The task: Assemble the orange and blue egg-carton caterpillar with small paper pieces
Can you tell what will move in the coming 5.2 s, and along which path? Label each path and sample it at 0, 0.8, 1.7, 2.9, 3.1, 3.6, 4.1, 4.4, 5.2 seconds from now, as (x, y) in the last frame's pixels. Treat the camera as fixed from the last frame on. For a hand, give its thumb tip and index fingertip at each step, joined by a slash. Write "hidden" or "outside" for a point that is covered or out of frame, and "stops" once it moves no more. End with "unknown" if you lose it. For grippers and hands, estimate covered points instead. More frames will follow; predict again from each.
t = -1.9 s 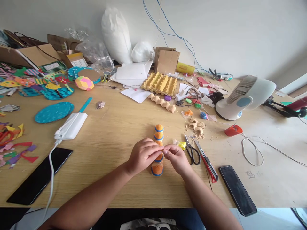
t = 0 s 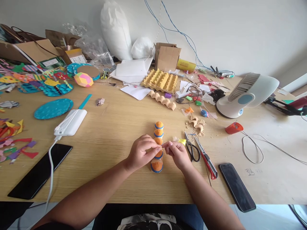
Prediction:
left hand: (160, 147)/(160, 150) (161, 147)/(162, 147) (161, 150)/(165, 145) (162, 152)/(164, 144) (162, 151)/(164, 144) (161, 150)/(164, 145) stops
right hand: (168, 141)/(162, 149) (167, 144)/(162, 149) (165, 147)/(165, 148) (164, 148)/(165, 148) stops

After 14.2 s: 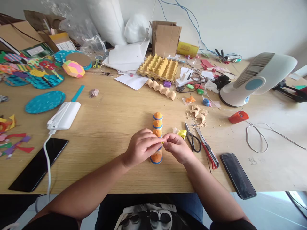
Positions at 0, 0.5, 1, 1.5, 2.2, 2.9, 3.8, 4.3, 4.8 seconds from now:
small curled yellow strip: (162, 142) (162, 142) (163, 142) (163, 141) (168, 158) (160, 160) (162, 159) (160, 157) (160, 158)
left hand: (160, 143)/(165, 140) (160, 143)/(166, 139) (161, 145)/(167, 141) (157, 137)/(161, 135) (145, 159)/(147, 156) (154, 157)/(154, 160) (157, 158)/(156, 158) stops
right hand: (163, 143)/(164, 143) (163, 142)/(164, 142) (164, 143)/(164, 142) (163, 143)/(165, 142) (168, 159)/(169, 162) (160, 161)/(162, 164) (163, 160)/(166, 165) stops

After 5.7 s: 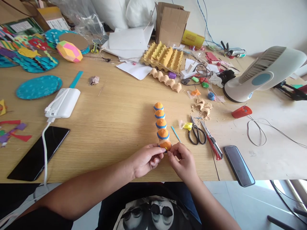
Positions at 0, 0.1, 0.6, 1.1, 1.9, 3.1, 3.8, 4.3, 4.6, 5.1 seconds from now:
orange and blue egg-carton caterpillar: (161, 126) (161, 126) (161, 126) (161, 125) (158, 118) (158, 118) (160, 119) (160, 118) (161, 118) (162, 118)
small curled yellow strip: (167, 148) (167, 148) (167, 148) (166, 147) (162, 136) (163, 136) (163, 136) (161, 136) (160, 135) hidden
left hand: (166, 150)/(165, 149) (165, 150)/(165, 149) (165, 150)/(164, 150) (164, 149)/(163, 149) (155, 135)/(156, 139) (155, 133)/(157, 137) (156, 135)/(157, 139) (155, 134)/(156, 138) (147, 125)/(146, 126) (164, 142)/(166, 139)
right hand: (170, 152)/(171, 155) (170, 152)/(169, 153) (170, 151)/(168, 152) (177, 149)/(180, 150) (179, 120)/(176, 121) (164, 136)/(169, 131) (168, 128)/(168, 129) (163, 142)/(159, 131) (160, 141)/(158, 131) (187, 116)/(174, 120)

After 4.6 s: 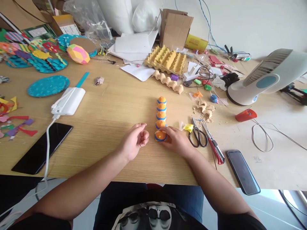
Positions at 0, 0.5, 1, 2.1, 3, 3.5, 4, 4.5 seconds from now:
small thin yellow strip: hidden hidden (172, 134) (168, 133) (167, 133) stops
left hand: (147, 125)/(146, 126) (163, 142)/(165, 139) (171, 135)/(168, 133) (165, 131)/(168, 131) (166, 134)/(169, 130) (164, 132)/(167, 132) (165, 132)/(164, 136) (165, 133)/(168, 132)
right hand: (160, 142)/(158, 132) (187, 117)/(174, 121) (188, 121)/(172, 121) (171, 132)/(166, 136) (170, 132)/(167, 133) (177, 127)/(167, 134) (179, 124)/(166, 132) (166, 137)/(163, 136)

